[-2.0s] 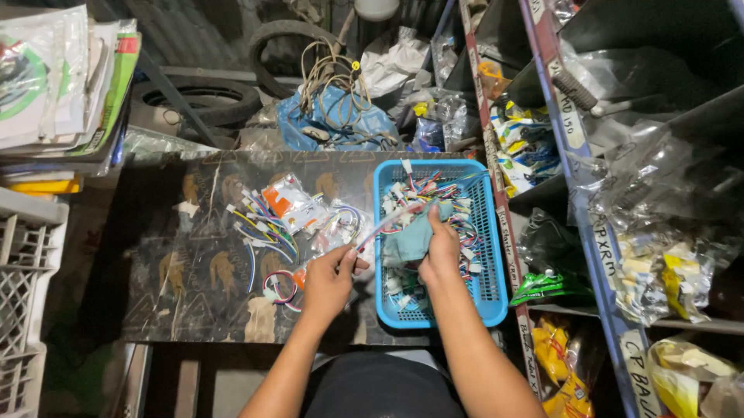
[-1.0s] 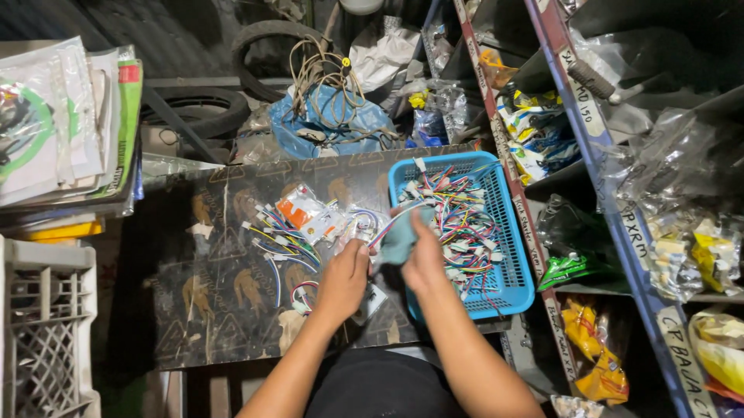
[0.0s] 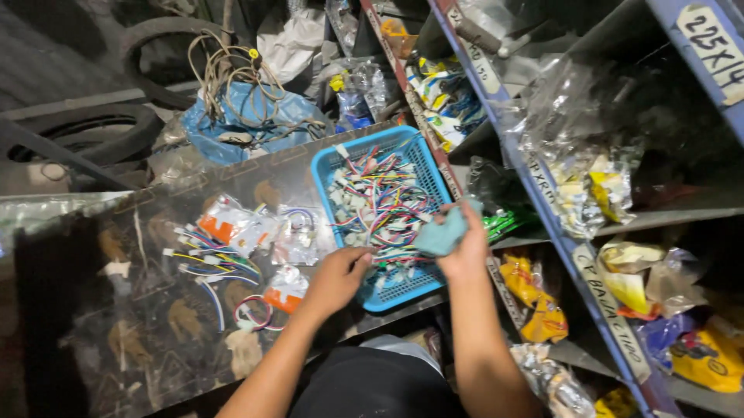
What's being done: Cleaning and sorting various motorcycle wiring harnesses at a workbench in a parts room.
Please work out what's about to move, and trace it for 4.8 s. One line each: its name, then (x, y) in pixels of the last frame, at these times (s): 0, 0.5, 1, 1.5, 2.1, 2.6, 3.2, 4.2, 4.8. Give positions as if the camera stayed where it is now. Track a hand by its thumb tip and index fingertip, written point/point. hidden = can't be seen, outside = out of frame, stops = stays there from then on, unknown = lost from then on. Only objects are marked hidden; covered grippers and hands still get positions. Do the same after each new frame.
teal cleaning cloth: (443, 233) (379, 265) (286, 295) (247, 298) (226, 299) (250, 273) (302, 273) (236, 242) (188, 261)
blue and white wire lead: (217, 303) (217, 303) (217, 303) (217, 303) (216, 291) (220, 269) (280, 270) (159, 270) (143, 282)
left hand: (366, 256)/(375, 254) (356, 306)/(364, 301) (269, 331)/(275, 322) (224, 311)/(226, 306) (225, 289)/(232, 283) (220, 259)/(222, 257) (272, 263)/(276, 260) (139, 274)/(141, 273) (114, 289)/(127, 292)
right hand: (466, 201)/(459, 204) (381, 238)/(368, 238) (277, 288)/(276, 284) (232, 299)/(236, 285) (202, 288)/(210, 287) (230, 278)/(228, 266) (288, 271)/(286, 270) (213, 232)/(224, 206) (189, 276)/(192, 266)

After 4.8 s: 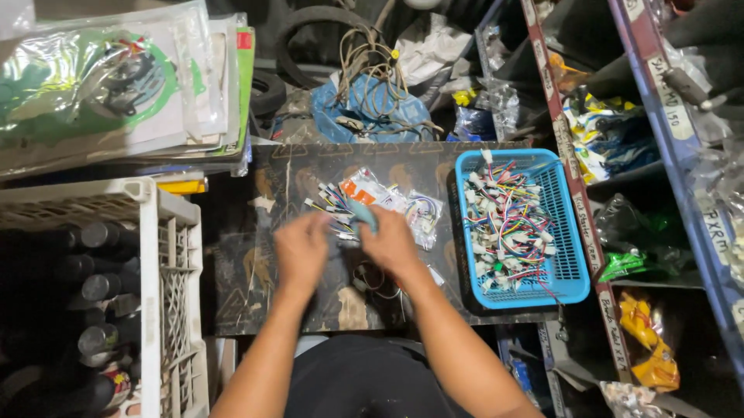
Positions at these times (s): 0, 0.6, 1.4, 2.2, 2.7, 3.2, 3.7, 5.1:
teal cleaning cloth: (362, 215) (373, 230) (407, 230) (411, 245) (446, 253) (542, 281) (542, 259) (371, 273)
blue and white wire lead: (338, 221) (364, 235) (401, 233) (377, 231) (429, 221) (525, 252) hidden hidden
left hand: (323, 219)/(328, 224) (367, 227)/(366, 225) (407, 225)/(405, 223) (370, 215)/(374, 215) (406, 223)/(403, 224) (499, 255)/(493, 255) (460, 250)/(457, 250) (354, 281)/(344, 273)
right hand: (361, 227)/(361, 220) (376, 229)/(367, 222) (408, 228)/(397, 217) (404, 212)/(396, 221) (458, 221)/(452, 225) (561, 253)/(556, 251) (573, 231)/(577, 224) (365, 252)/(367, 248)

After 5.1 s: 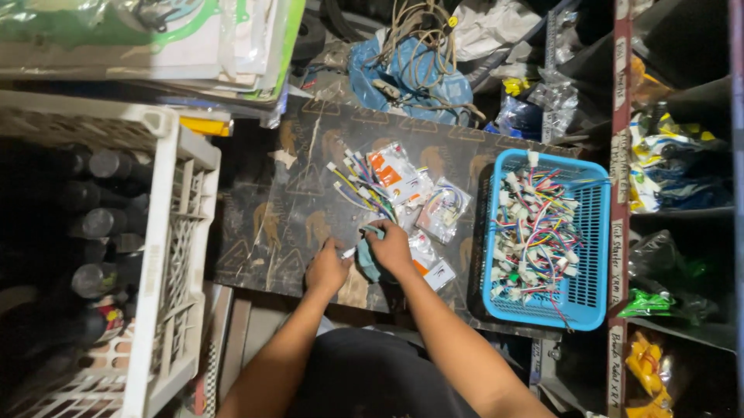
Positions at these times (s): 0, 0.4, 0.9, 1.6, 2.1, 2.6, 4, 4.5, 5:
teal cleaning cloth: (369, 255) (404, 218) (475, 238) (504, 251) (482, 243) (415, 230) (463, 260) (535, 272) (554, 282)
white and red wiring harness: (349, 252) (373, 213) (473, 229) (500, 242) (490, 234) (407, 223) (472, 238) (510, 257) (525, 267)
left hand: (348, 259)/(340, 249) (365, 232)/(356, 232) (463, 251)/(460, 240) (489, 259)/(482, 252) (480, 255)/(463, 271) (395, 226)/(395, 251) (442, 250)/(434, 269) (480, 272)/(468, 286) (489, 288)/(472, 294)
right hand: (367, 232)/(370, 228) (408, 211)/(422, 196) (475, 231)/(478, 220) (492, 248)/(501, 239) (475, 238)/(481, 231) (406, 227)/(410, 222) (459, 236)/(454, 234) (555, 245)/(546, 251) (576, 260)/(558, 258)

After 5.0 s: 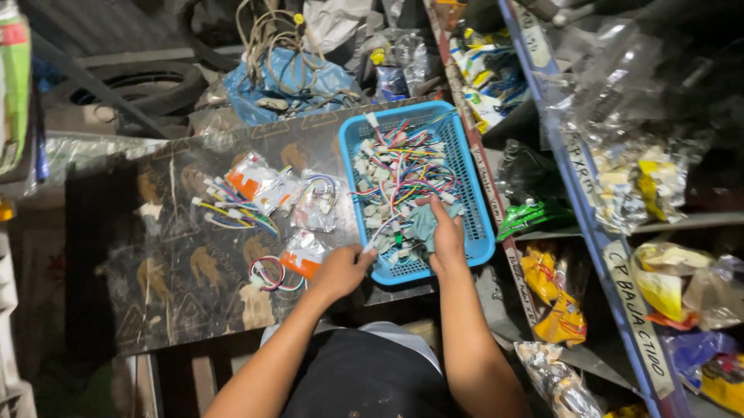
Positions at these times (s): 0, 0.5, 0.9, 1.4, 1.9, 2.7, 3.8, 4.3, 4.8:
teal cleaning cloth: (423, 224) (420, 223) (378, 224) (319, 228) (291, 272) (317, 253) (350, 249) stops
white and red wiring harness: (389, 221) (398, 194) hidden hidden hidden hidden hidden hidden hidden
looped red and white wiring harness: (270, 274) (270, 274) (270, 274) (279, 270) (271, 265) (267, 243) (265, 228) (272, 222) (304, 204)
left hand: (370, 254)/(365, 265) (377, 256)/(376, 253) (317, 263)/(309, 255) (261, 286)/(260, 267) (264, 265)/(259, 264) (268, 260)/(264, 245) (258, 248)/(256, 241) (269, 240)/(265, 240) (292, 223)/(290, 223)
right hand: (432, 196)/(419, 200) (425, 199)/(413, 201) (373, 201)/(371, 198) (308, 209)/(313, 208) (276, 264)/(283, 260) (309, 237)/(310, 228) (341, 231)/(340, 227) (339, 230)/(338, 225) (340, 226)/(339, 220)

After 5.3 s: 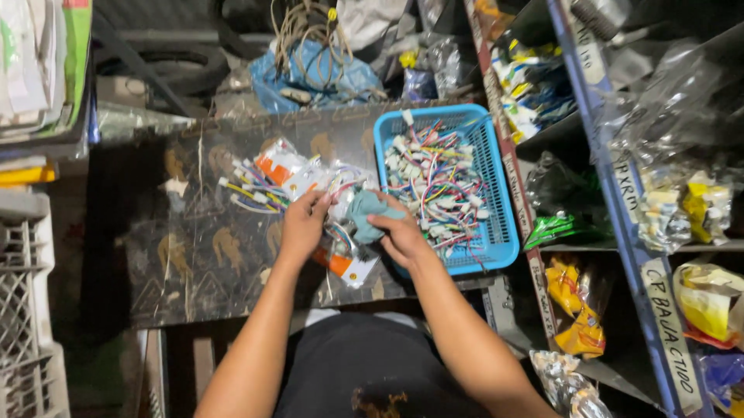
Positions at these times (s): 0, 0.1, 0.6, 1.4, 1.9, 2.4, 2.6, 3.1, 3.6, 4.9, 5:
teal cleaning cloth: (370, 215) (366, 214) (342, 223) (357, 195) (371, 216) (388, 215) (381, 216) (378, 212) (369, 201) (401, 194) (397, 195)
looped red and white wiring harness: (338, 193) (337, 195) (327, 184) (337, 178) (358, 203) (365, 202) (362, 200) (364, 210) (344, 193) (329, 182) (336, 185)
left hand: (324, 200)/(333, 202) (324, 197)/(333, 200) (316, 184)/(323, 189) (329, 185)/(339, 190) (346, 188)/(348, 201) (362, 195)/(355, 192) (366, 200)/(358, 196) (366, 207)/(359, 204) (329, 173)/(342, 177) (322, 170)/(324, 168) (330, 175)/(331, 171)
right hand: (366, 218)/(372, 189) (363, 213)/(372, 188) (329, 232)/(331, 206) (350, 173)/(350, 167) (362, 195)/(363, 195) (386, 192)/(384, 185) (374, 204)/(377, 193) (370, 209)/(371, 209) (364, 201)/(366, 203) (416, 167)/(406, 180) (405, 171)/(398, 177)

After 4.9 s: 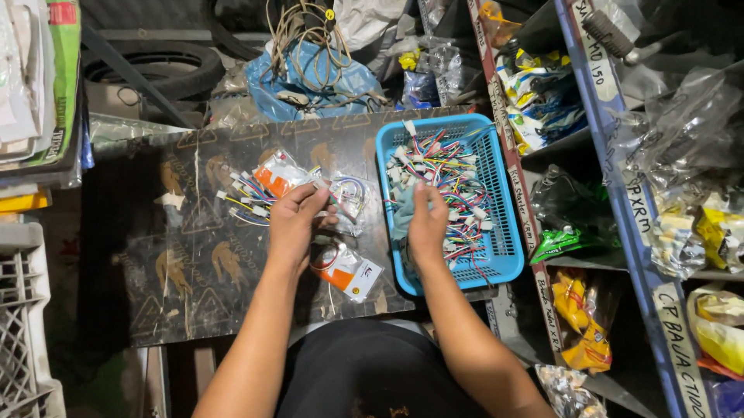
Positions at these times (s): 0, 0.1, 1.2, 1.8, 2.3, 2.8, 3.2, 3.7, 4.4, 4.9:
teal cleaning cloth: (403, 214) (399, 215) (364, 231) (347, 233) (348, 232) (352, 246) (352, 231) (350, 237) (365, 243) (371, 248)
looped red and white wiring harness: (329, 202) (337, 205) (340, 216) (334, 210) (329, 219) (336, 217) (331, 207) (346, 217) (352, 233) (358, 237)
left hand: (322, 191)/(324, 187) (330, 195)/(330, 191) (333, 207)/(333, 199) (334, 211)/(332, 200) (326, 208)/(330, 203) (335, 211)/(339, 203) (324, 205)/(332, 197) (345, 220)/(342, 214) (353, 230)/(347, 227) (359, 234)/(356, 231)
right hand: (418, 187)/(408, 199) (408, 191)/(400, 196) (357, 214)/(356, 212) (340, 220)/(340, 218) (336, 227)/(342, 222) (345, 229)/(347, 224) (353, 214)/(359, 193) (348, 223)/(346, 220) (358, 239)/(360, 233) (367, 247)/(368, 240)

